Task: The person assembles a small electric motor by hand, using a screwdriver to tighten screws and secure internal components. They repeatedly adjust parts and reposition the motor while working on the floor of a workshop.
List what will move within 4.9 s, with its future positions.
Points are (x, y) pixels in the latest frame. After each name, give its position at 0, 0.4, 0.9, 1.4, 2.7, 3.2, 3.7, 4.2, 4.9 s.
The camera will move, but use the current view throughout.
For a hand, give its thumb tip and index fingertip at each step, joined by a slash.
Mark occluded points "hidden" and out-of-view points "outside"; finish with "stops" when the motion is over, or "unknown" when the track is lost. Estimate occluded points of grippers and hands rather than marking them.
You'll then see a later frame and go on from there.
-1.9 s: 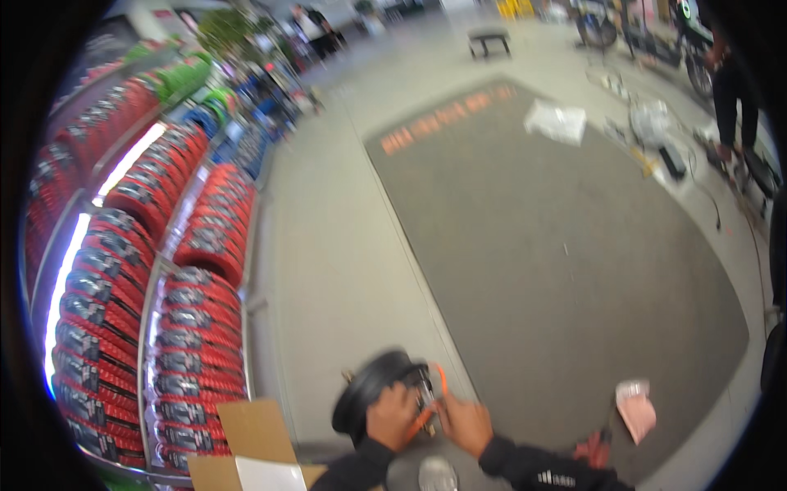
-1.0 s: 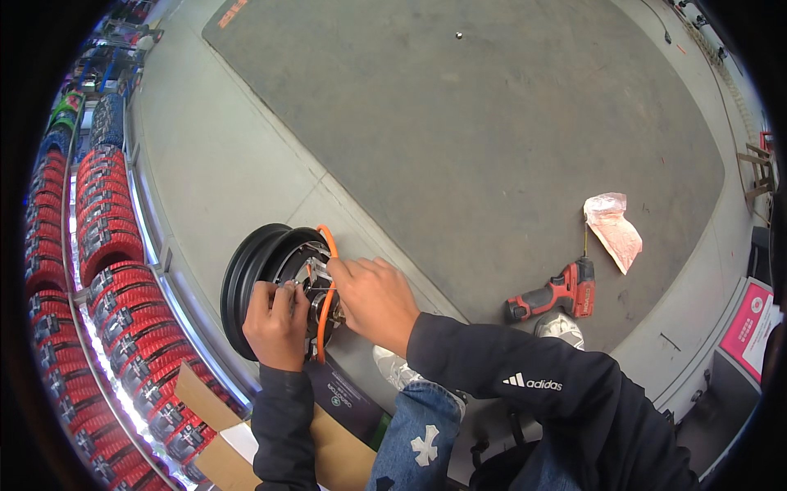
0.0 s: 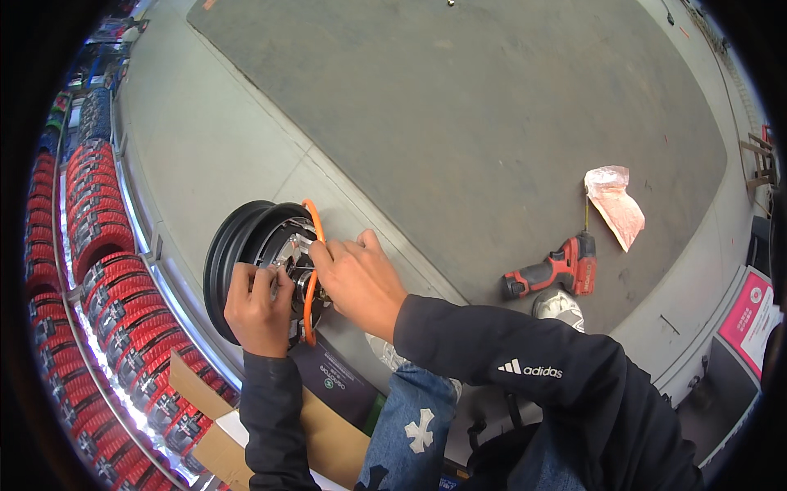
long silver hex key: (306, 244) (307, 242) (307, 243) (309, 242) (309, 242) (309, 242) (309, 241) (446, 202) (462, 209)
right hand: (338, 282)/(326, 260) (328, 277)/(316, 256) (330, 274)/(318, 256) (340, 270)/(339, 263) (333, 265)/(335, 258) (323, 267)/(333, 256) (321, 270)/(340, 268) (459, 216)/(458, 213) (375, 259)/(380, 252)

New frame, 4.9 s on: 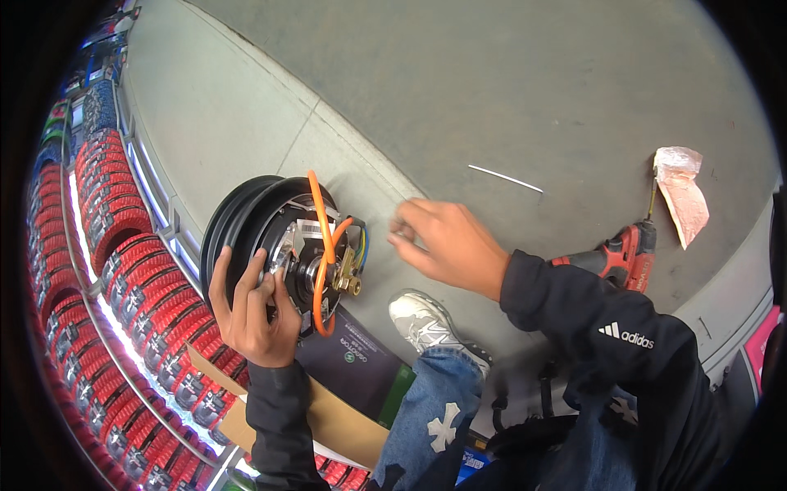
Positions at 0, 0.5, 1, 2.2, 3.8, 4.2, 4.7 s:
left hand: (271, 271)/(269, 288) (275, 282)/(275, 293) (274, 281)/(272, 296) (277, 270)/(274, 288) (282, 262)/(243, 257) (284, 255)/(239, 233) (282, 264)/(256, 247)
right hand: (397, 242)/(403, 233) (309, 238)/(309, 236) (305, 235)/(302, 235) (302, 237)/(310, 227) (294, 238)/(307, 232) (291, 242)/(304, 235) (296, 248)/(305, 242)

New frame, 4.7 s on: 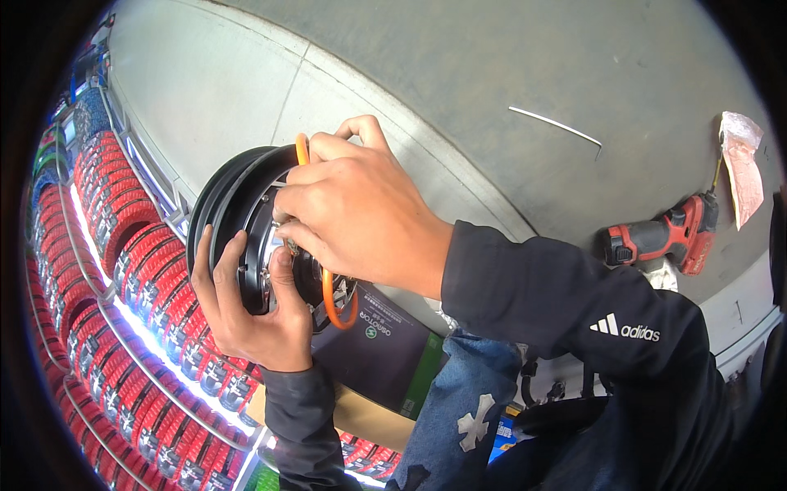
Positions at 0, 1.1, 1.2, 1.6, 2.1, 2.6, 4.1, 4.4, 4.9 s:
long silver hex key: (558, 124) (558, 124) (558, 124) (554, 122) (469, 157) (343, 221) (345, 216) (346, 214) (338, 204)
right hand: (290, 227)/(301, 219) (382, 145)/(375, 120) (507, 126)/(505, 96) (600, 154)/(608, 142) (523, 173)/(532, 157) (395, 233)/(395, 217) (398, 229)/(391, 220) (390, 218)/(383, 210) (385, 215)/(359, 193)

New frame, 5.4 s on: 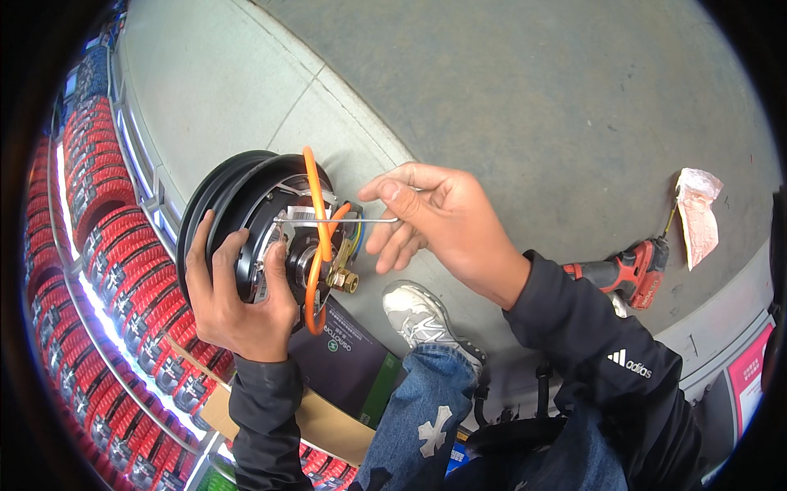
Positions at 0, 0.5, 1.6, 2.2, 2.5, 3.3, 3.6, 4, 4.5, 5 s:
black hub motor with orange cable: (262, 236) (263, 236) (263, 236) (262, 236) (260, 243) (254, 259) (258, 255) (255, 258) (266, 234) (264, 250)
long silver hex key: (339, 221) (336, 232) (290, 221) (294, 219) (296, 218) (301, 227) (344, 227) (354, 227) (365, 227) (355, 219)
right hand: (380, 188)/(361, 214) (361, 246)/(375, 228) (335, 247)/(338, 238) (327, 247)/(336, 242) (327, 238)/(342, 227) (310, 225)/(341, 241) (355, 257)/(357, 228) (407, 236)/(385, 224) (385, 246)/(372, 233) (376, 209)/(359, 222)

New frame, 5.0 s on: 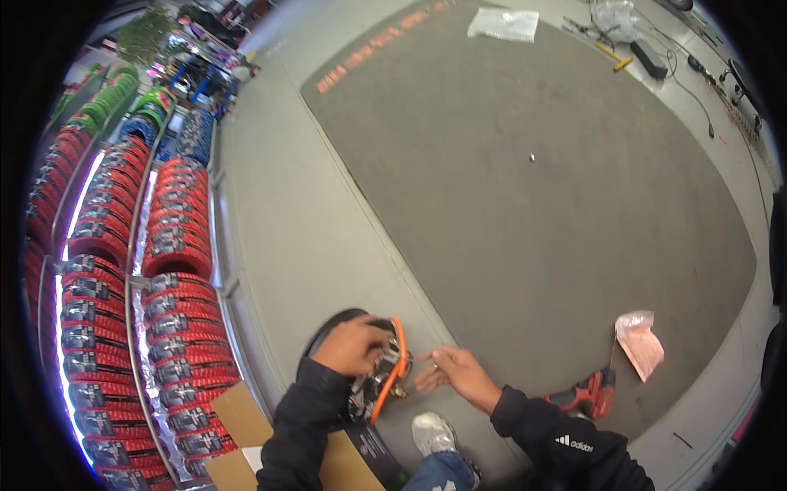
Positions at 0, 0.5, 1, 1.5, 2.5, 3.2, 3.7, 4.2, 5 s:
black hub motor with orange cable: (353, 366) (351, 368) (347, 368) (355, 348) (350, 369) (346, 368) stops
long silver hex key: (416, 358) (400, 364) hidden hidden (413, 366) (396, 367) (394, 365) (398, 369) (401, 369)
right hand: (429, 354)/(416, 362) (417, 373)/(409, 365) (416, 386)/(406, 371) (423, 374)/(425, 367) (434, 355)/(414, 362) (412, 373)/(415, 370) (417, 372)/(416, 368) (407, 370)/(416, 370) (404, 371)/(416, 370)

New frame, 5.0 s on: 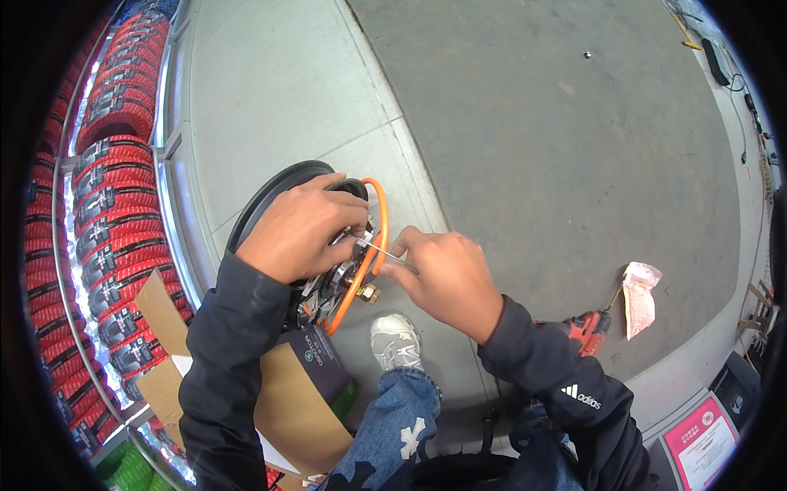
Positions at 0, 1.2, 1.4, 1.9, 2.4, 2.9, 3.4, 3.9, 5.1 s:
black hub motor with orange cable: (300, 245) (364, 280) (364, 280) (364, 280) (364, 280) (364, 280) (364, 280) (360, 233) (353, 232)
long silver hex key: (385, 253) (499, 281) (493, 280) (477, 302) (478, 307) (475, 313) (446, 268) (391, 233) (383, 225)
small metal screw: hidden hidden hidden (441, 295) (436, 298) (436, 306) (413, 251) (358, 212) (349, 202)
left hand: (346, 238)/(345, 229) (428, 315)/(425, 301) (432, 310)/(431, 300) (435, 292)/(448, 289) (435, 293)/(430, 276) (436, 293)/(433, 282) (393, 249)/(418, 235) (348, 215)/(377, 200) (333, 221)/(353, 191)
right hand: (389, 257)/(405, 256) (502, 286)/(500, 288) (500, 290)/(498, 291) (489, 309)/(488, 304) (485, 313)/(480, 306) (487, 321)/(483, 315) (450, 275)/(442, 269) (399, 241)/(391, 237) (389, 235)/(383, 233)

